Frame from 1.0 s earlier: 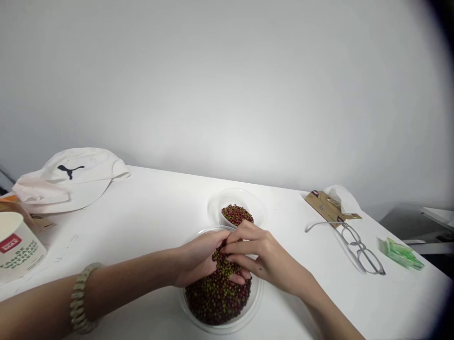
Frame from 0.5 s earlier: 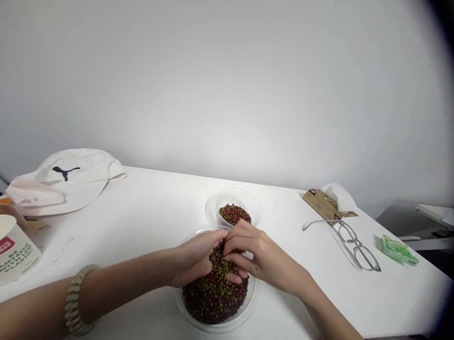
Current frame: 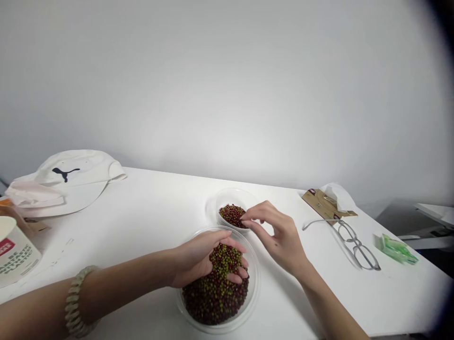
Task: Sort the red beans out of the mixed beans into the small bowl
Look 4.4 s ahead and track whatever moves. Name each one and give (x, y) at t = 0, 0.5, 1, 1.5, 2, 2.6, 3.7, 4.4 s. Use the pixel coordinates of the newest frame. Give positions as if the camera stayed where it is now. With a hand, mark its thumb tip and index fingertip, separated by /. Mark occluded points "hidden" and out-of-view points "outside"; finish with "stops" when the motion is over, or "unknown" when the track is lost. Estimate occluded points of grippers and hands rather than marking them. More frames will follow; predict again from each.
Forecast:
left hand: (233, 231)/(244, 251) (232, 233)/(243, 252) (238, 239)/(252, 254) (240, 239)/(252, 256) (235, 235)/(246, 253) (234, 237)/(245, 253) (234, 238)/(245, 253) (235, 241)/(245, 254)
right hand: (249, 223)/(242, 222) (250, 213)/(246, 207) (234, 257)/(224, 258) (235, 254)/(231, 262) (247, 230)/(237, 232) (251, 213)/(242, 209) (247, 214)/(243, 214) (246, 217)/(242, 215)

